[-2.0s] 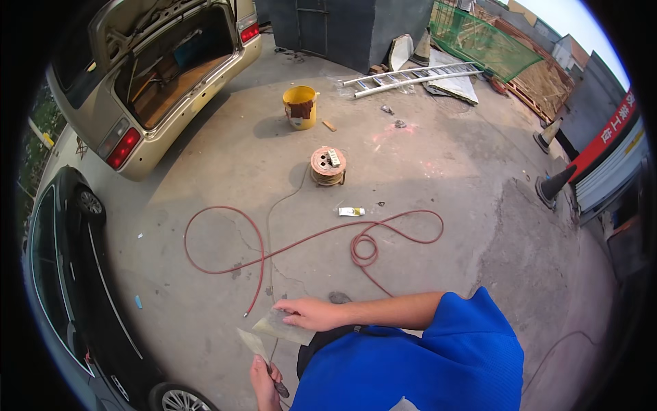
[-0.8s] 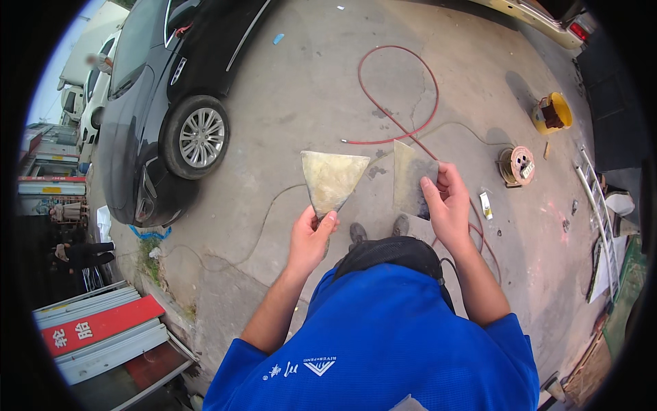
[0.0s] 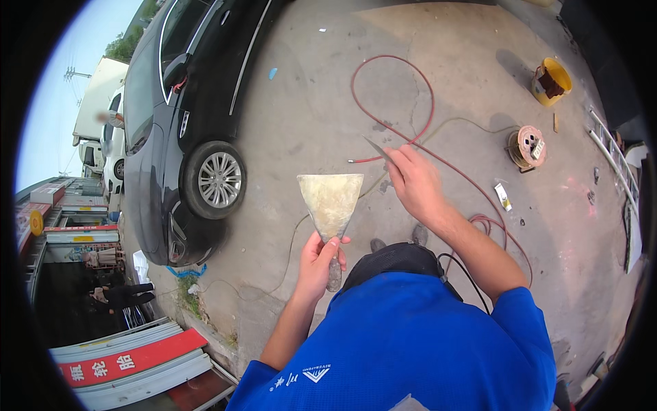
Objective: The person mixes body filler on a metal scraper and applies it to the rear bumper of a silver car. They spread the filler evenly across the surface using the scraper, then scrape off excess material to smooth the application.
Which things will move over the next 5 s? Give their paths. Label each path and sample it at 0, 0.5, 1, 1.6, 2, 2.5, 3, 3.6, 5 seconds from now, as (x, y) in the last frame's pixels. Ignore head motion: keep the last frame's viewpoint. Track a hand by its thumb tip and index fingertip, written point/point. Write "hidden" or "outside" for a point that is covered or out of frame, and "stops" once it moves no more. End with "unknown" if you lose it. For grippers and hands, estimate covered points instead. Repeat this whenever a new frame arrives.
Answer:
triangular putty knife with handle: (331, 211) (347, 200) (345, 203) (339, 192) (323, 183) (330, 179) (339, 162) (389, 159) (498, 111)
rectangular metal scraper: (381, 152) (385, 166) (369, 183) (347, 202) (312, 200) (364, 171) (383, 176) (435, 174) (487, 113)
left hand: (337, 235)/(341, 227) (351, 228)/(353, 223) (362, 232)/(358, 230) (350, 223)/(347, 225) (329, 218)/(329, 222) (316, 197)/(319, 188) (326, 182)/(330, 178) (370, 177)/(371, 180) (492, 123)/(484, 134)
right hand: (384, 181)/(377, 161) (392, 172)/(393, 156) (386, 181)/(384, 174) (373, 192)/(367, 174) (336, 203)/(323, 189) (369, 178)/(371, 173) (380, 187)/(382, 174) (428, 179)/(430, 177) (526, 189)/(520, 190)

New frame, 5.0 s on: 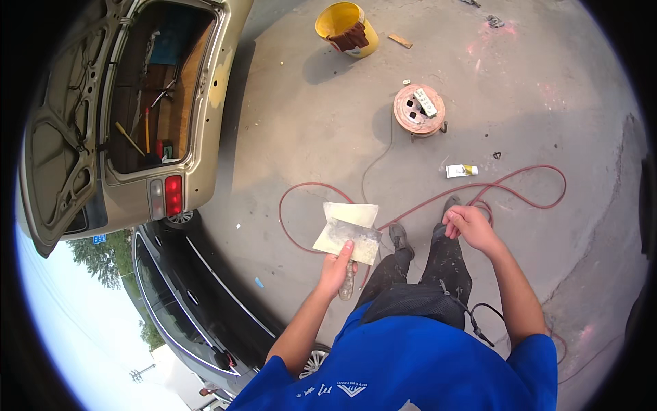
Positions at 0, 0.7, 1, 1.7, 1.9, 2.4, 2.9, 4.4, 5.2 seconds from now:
triangular putty knife with handle: (350, 218) hidden hidden (402, 315) (391, 348) (354, 367) (346, 375) (329, 390) (310, 382)
rectangular metal scraper: (347, 241) hidden hidden (414, 323) (404, 350) (367, 366) (356, 372) (336, 391) (321, 384)
yellow and white filler tube: (461, 171) (457, 177) (449, 196) (419, 278) (417, 324) (379, 336) (356, 345) (340, 377) (330, 366)
small white tube cap: (476, 171) (475, 175) (465, 201) (447, 275) (426, 324) (384, 338) (352, 351) (387, 277) (370, 235)
left hand: (359, 247)/(367, 254) (370, 346)/(373, 355) (382, 347)/(385, 355) (410, 328)/(419, 319) (404, 352)/(410, 339) (367, 369)/(369, 356) (357, 375)/(357, 363) (333, 395)/(336, 384) (319, 391)/(322, 376)
right hand: (450, 216)/(447, 225) (464, 183)/(474, 171) (456, 206)/(467, 200) (441, 292)/(433, 276) (428, 335)/(416, 323) (394, 345)/(376, 337) (363, 352)/(349, 347) (388, 276)/(393, 261) (346, 370)/(340, 356)

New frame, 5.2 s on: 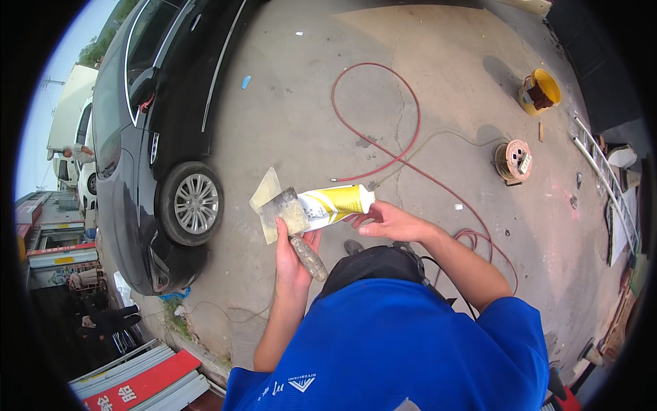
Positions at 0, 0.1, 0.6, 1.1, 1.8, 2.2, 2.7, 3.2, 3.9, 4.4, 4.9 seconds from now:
triangular putty knife with handle: (272, 197) (271, 194) (289, 225) (263, 231) (315, 206) (329, 210) (333, 211) (334, 210) (331, 212) (331, 213) (353, 200)
rectangular metal scraper: (283, 215) (285, 215) (294, 231) (297, 249) (328, 228) (335, 230) (336, 231) (344, 233) (347, 238) (347, 239) (357, 218)
yellow and white filler tube: (334, 203) (332, 200) (311, 226) (351, 196) (350, 209) (353, 208) (353, 214) (353, 213) (353, 212) (351, 214) (379, 202)
left hand: (273, 220)/(292, 206) (276, 223)/(297, 208) (287, 235)/(312, 220) (302, 253)/(301, 251) (329, 239)/(321, 231) (337, 240)/(330, 233) (337, 239)/(331, 236) (347, 244)/(338, 244) (343, 248)/(343, 238) (344, 249)/(341, 238) (344, 238)/(344, 225)
right hand: (362, 223)/(354, 204) (340, 221)/(331, 199) (310, 240)/(302, 207) (353, 182)/(340, 176) (351, 227)/(352, 219) (353, 219)/(356, 212) (351, 225)/(348, 214) (348, 220)/(352, 212) (348, 220)/(353, 213) (348, 222)/(353, 216) (380, 208)/(394, 202)

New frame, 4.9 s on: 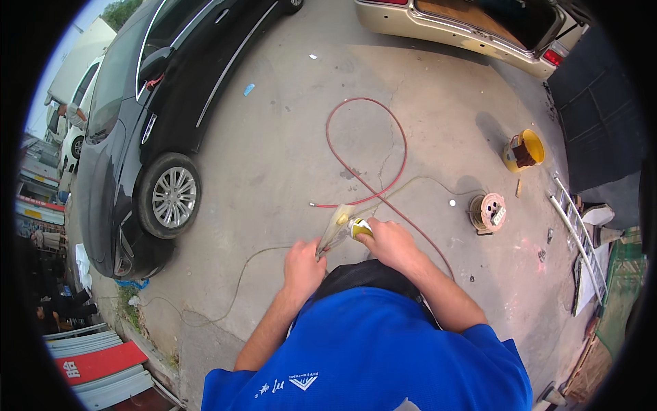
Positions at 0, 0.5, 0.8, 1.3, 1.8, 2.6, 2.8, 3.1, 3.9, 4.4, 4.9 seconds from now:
triangular putty knife with handle: (336, 224) (334, 197) (362, 163) (389, 153) (428, 147) (478, 127) (490, 136) (483, 125) (494, 133) (398, 109) (360, 98)
rectangular metal scraper: (337, 241) (344, 229) (362, 198) (382, 184) (414, 174) (471, 160) (482, 169) (508, 178) (520, 155) (514, 157) (503, 125)
yellow and white filler tube: (361, 229) (418, 237) (419, 235) (429, 245) (425, 266) (460, 221) stops
left hand: (321, 258)/(323, 245) (339, 235)/(337, 226) (357, 200)/(358, 187) (375, 183)/(378, 173) (410, 172)/(412, 165) (471, 157)/(469, 149) (482, 166)/(480, 157) (481, 158)/(479, 147) (488, 162)/(487, 153) (391, 128)/(388, 123) (362, 111)/(352, 104)
right hand: (361, 235)/(374, 232) (424, 232)/(425, 226) (435, 226)/(435, 221) (448, 238)/(450, 234) (440, 267)/(443, 268) (471, 227)/(468, 224) (496, 181)/(491, 172) (511, 179)/(508, 173) (512, 170)/(520, 152) (516, 162)/(515, 154) (508, 128)/(506, 124)

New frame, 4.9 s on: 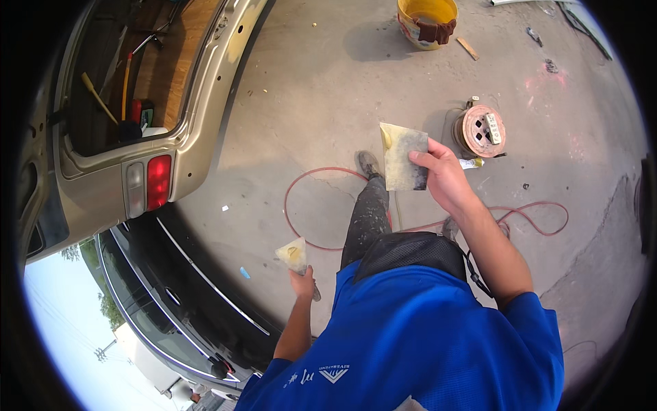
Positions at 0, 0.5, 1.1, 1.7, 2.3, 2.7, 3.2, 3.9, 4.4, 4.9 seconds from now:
triangular putty knife with handle: (294, 257) (246, 93) (235, 11) outside outside outside outside outside outside outside
rectangular metal scraper: (403, 157) (356, 39) outside outside outside outside outside outside outside outside
left hand: (309, 266)/(298, 268) (263, 108)/(255, 103) (246, 23)/(240, 20) outside outside outside outside outside outside outside
right hand: (414, 153)/(404, 142) (366, 34)/(359, 28) outside outside outside outside outside outside outside outside

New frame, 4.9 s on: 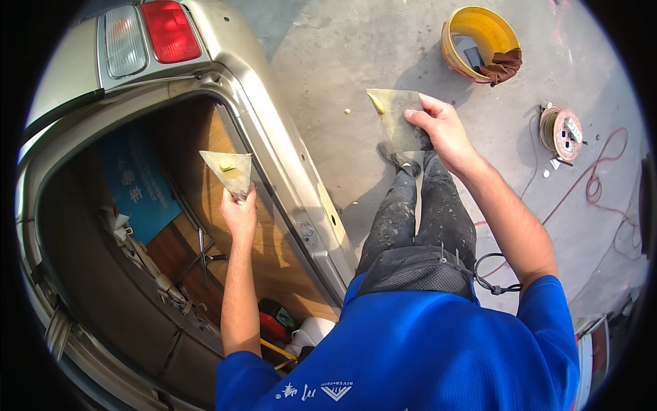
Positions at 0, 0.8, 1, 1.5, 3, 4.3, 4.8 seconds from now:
triangular putty knife with handle: (231, 173) (187, 181) (185, 178) (195, 170) (196, 164) stops
rectangular metal scraper: (401, 118) (315, 157) (306, 153) (296, 158) (307, 165) (309, 171) (298, 170)
left hand: (254, 184)/(247, 182) (210, 174)/(206, 189) (206, 174)/(202, 190) (206, 158)/(203, 171) stops
right hand: (408, 113)/(396, 108) (318, 155)/(312, 150) (311, 154)/(302, 150) (299, 166)/(293, 153) (314, 169)/(302, 160) (316, 175)/(304, 165) (307, 183)/(294, 162)

